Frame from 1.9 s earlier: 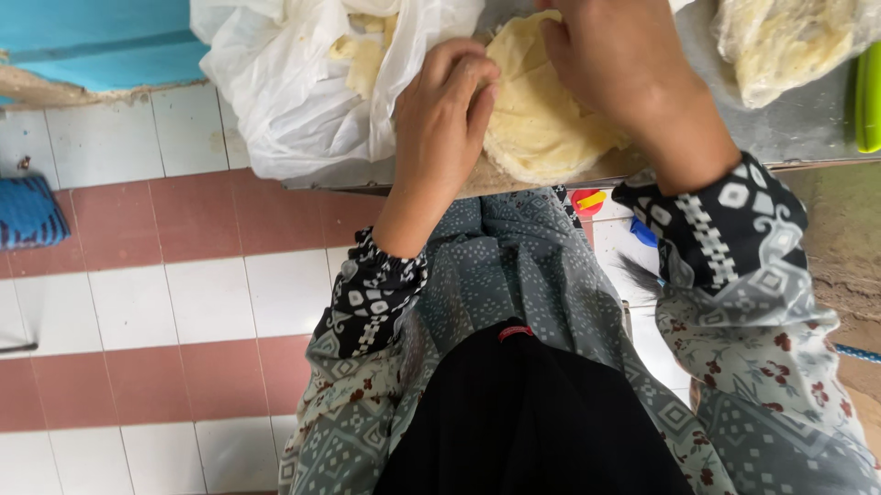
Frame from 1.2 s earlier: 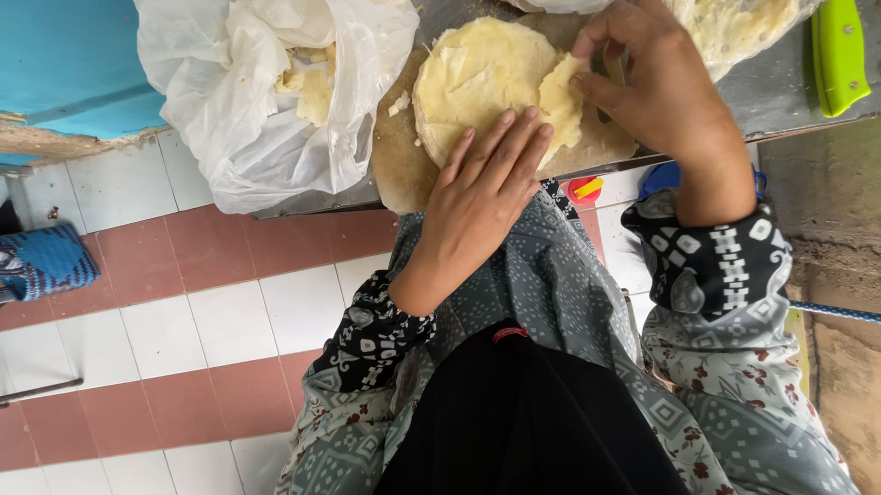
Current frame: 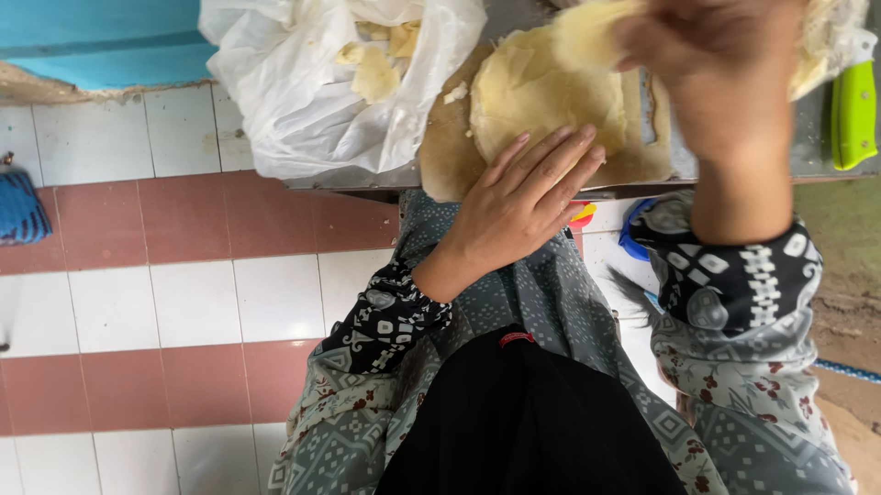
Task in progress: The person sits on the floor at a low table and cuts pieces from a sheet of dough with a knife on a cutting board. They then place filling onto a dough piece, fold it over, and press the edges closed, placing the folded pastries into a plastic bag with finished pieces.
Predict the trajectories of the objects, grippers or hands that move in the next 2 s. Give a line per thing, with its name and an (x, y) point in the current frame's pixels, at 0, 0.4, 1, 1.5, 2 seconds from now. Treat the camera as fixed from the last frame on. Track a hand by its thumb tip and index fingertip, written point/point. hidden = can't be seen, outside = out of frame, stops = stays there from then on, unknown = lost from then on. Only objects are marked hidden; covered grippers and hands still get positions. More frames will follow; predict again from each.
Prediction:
torn dough scrap: (595, 34) (498, 48) (377, 65) stops
left hand: (576, 201)/(597, 150) (529, 214)/(523, 192) (560, 154)/(544, 96) (582, 142)/(591, 101) (580, 140)/(570, 62)

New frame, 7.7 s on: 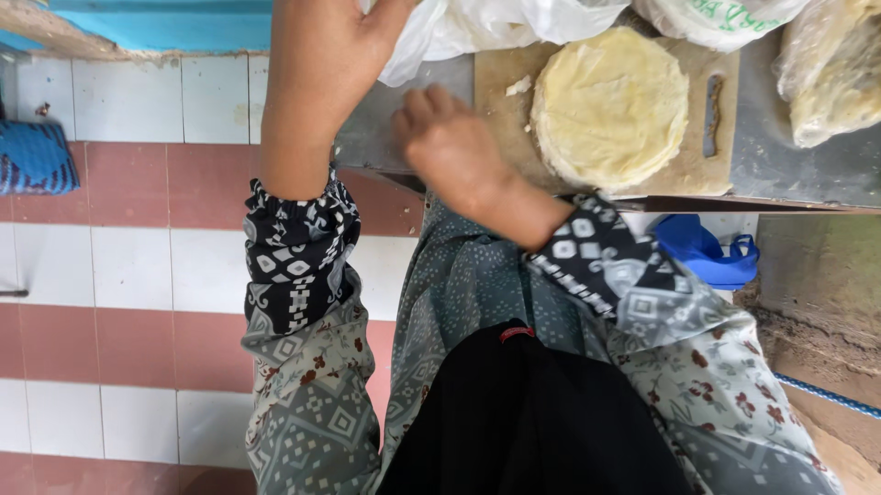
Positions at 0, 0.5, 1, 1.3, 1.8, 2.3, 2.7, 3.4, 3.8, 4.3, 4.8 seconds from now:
white plastic bag of dough scraps: hidden (444, 12) (436, 53) (424, 39) (434, 26) outside outside outside outside outside (416, 12)
green-handled knife: hidden hidden hidden outside outside outside outside outside outside (679, 177) (638, 148)
right hand: (430, 143)/(421, 126) (493, 91)/(486, 81) unknown

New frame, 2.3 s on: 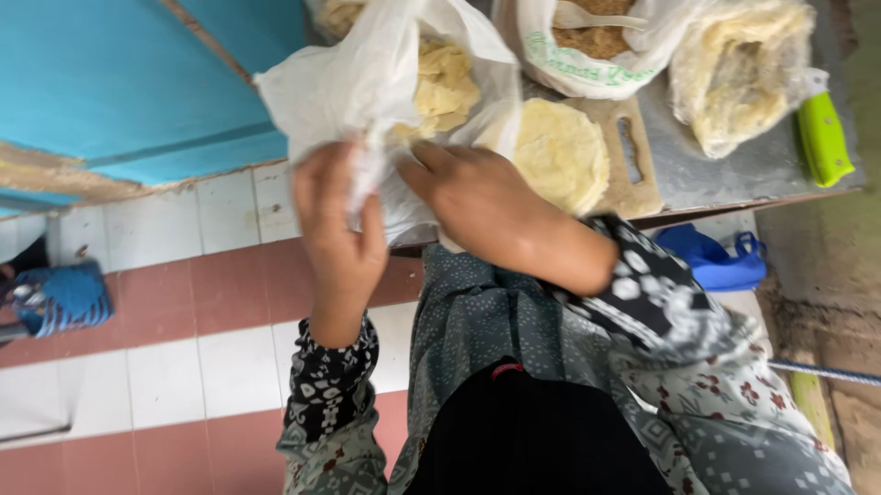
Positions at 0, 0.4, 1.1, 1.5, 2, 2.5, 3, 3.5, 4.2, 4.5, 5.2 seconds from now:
white plastic bag of dough scraps: (399, 96) (389, 85) (413, 92) (371, 95) (370, 102) (366, 119) stops
green-handled knife: (814, 96) (819, 104) outside (866, 229) (600, 200) (566, 183) (559, 180) (550, 156) (542, 135) (545, 145) (576, 197)
left hand: (375, 184)/(357, 138) (422, 121)/(419, 93) (507, 168)/(476, 111) (413, 115)/(406, 103) (407, 170)/(393, 134) (456, 134)/(447, 96) (534, 155)/(517, 111) (532, 165)/(512, 118) (538, 165)/(514, 116) (539, 165)/(517, 117) (547, 165)/(523, 117)
right hand: (448, 191)/(416, 153) (828, 155)/(841, 114) (859, 185)/outside (800, 251)/(830, 227) (619, 262)/(614, 199) (580, 242)/(579, 182) (581, 254)/(577, 188) (573, 229)/(569, 168) (568, 210)/(558, 143) (576, 219)/(566, 157) (600, 269)/(597, 205)

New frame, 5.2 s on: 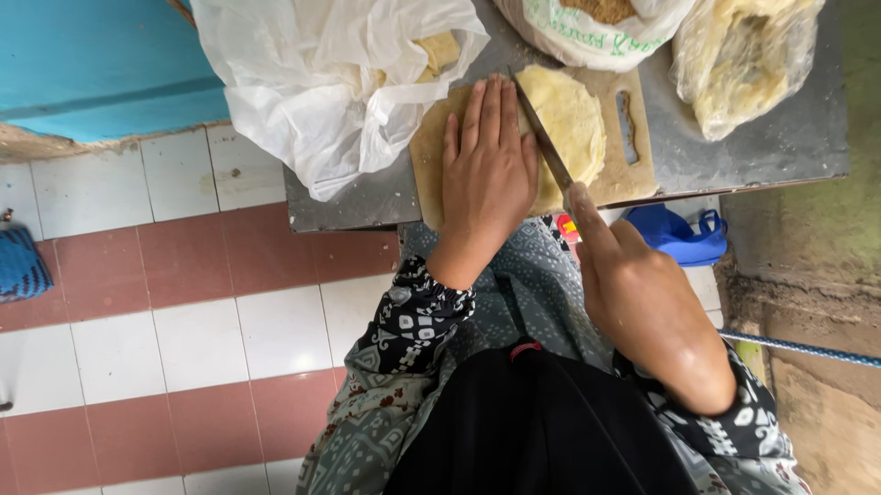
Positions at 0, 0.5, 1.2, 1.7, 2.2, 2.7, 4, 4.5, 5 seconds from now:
green-handled knife: (562, 176) (559, 176) (566, 172) (568, 198) (575, 216) (566, 177) (814, 268) (822, 98) (827, 71)
left hand: (529, 138)/(505, 84) (533, 152)/(508, 96) (533, 168)/(511, 112) (533, 167)/(512, 111) (532, 169)/(513, 111) (535, 164)/(513, 108) (523, 164)/(523, 106) (476, 125)/(487, 82) (476, 101)/(458, 68)
right hand: (580, 251)/(581, 184) (568, 240)/(570, 180) (560, 251)/(566, 188) (564, 275)/(570, 215) (568, 278)/(571, 215) (565, 231)/(565, 165) (769, 315)/(804, 264) (790, 129)/(828, 86) (776, 127)/(774, 108)

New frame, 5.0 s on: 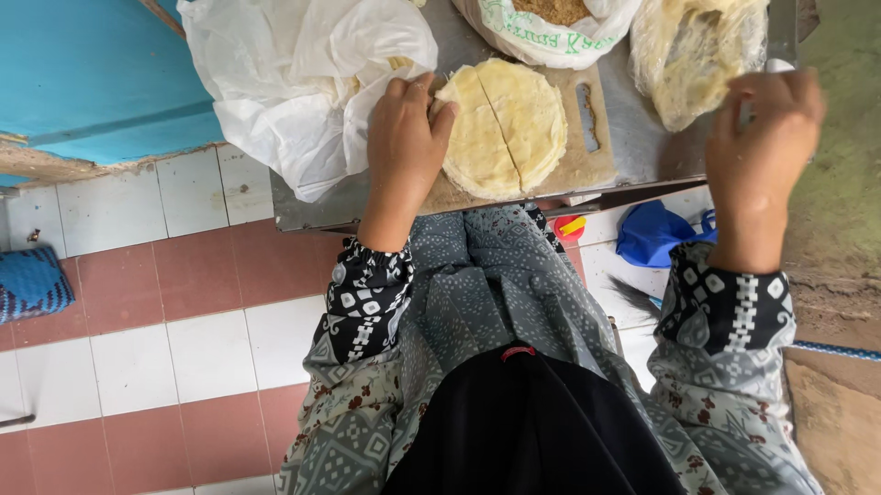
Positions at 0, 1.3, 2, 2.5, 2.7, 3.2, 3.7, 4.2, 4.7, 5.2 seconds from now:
stack of thin dough sheets: (500, 129) (478, 138) (473, 133) (449, 166) (500, 167) (523, 148) stops
half-round stack of dough sheets: (530, 121) (526, 124) (532, 123) (637, 125) (690, 186) (580, 266) (546, 272) (532, 142) (520, 142) (526, 137)
left hand: (451, 104)/(432, 75) (467, 117)/(440, 87) (478, 115)/(463, 93) (462, 155)/(461, 113) (518, 150)/(535, 118) (579, 247)/(592, 195) (528, 294)/(500, 281) (500, 167)/(491, 173) (487, 165)/(463, 142) (515, 187)/(473, 119)
right hand: (747, 116)/(743, 98) (537, 106)/(558, 89) (529, 125)/(533, 89) (655, 130)/(677, 90) (715, 194)/(725, 152) (604, 259)/(578, 228) (571, 273)/(550, 227) (560, 128)/(573, 62) (583, 116)/(600, 68) (759, 80)/(769, 40)

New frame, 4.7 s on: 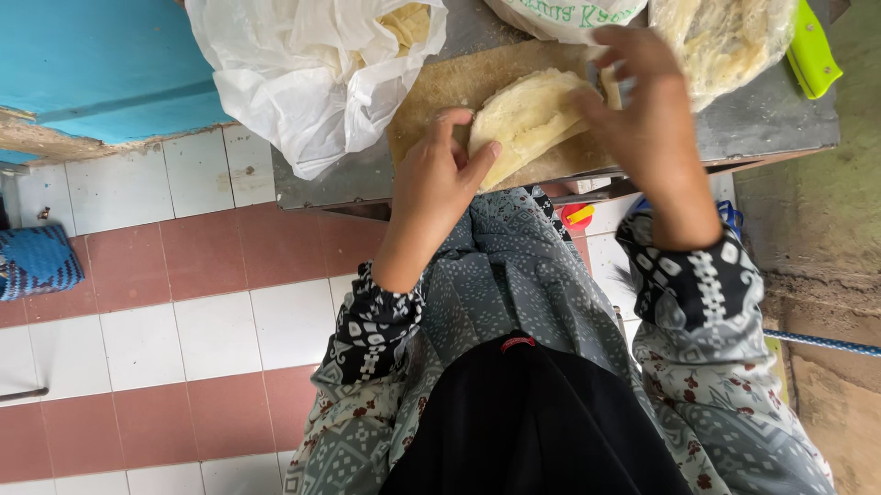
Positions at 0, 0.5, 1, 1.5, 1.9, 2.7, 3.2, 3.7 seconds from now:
green-handled knife: (805, 30) (797, 35) (856, 89) (531, 156) (523, 144) (513, 119) (505, 98) (505, 94)
stack of thin dough sheets: (531, 133) (531, 133) (515, 111) (518, 96) stops
half-round stack of dough sheets: (529, 121) (535, 116) (515, 104) (517, 89) stops
left hand: (494, 145)/(469, 122) (522, 169)/(480, 96) (481, 173)/(450, 71) (411, 111)/(408, 80) (487, 100)/(470, 61) (505, 110)/(489, 75) (501, 106)/(488, 69) (500, 100)/(487, 68)
right hand: (596, 96)/(615, 44) (784, 60)/(798, 17) (813, 108)/(833, 74) (544, 224)/(557, 150) (538, 227)/(545, 151) (527, 205)/(535, 132) (522, 178)/(526, 110) (523, 174)/(526, 103)

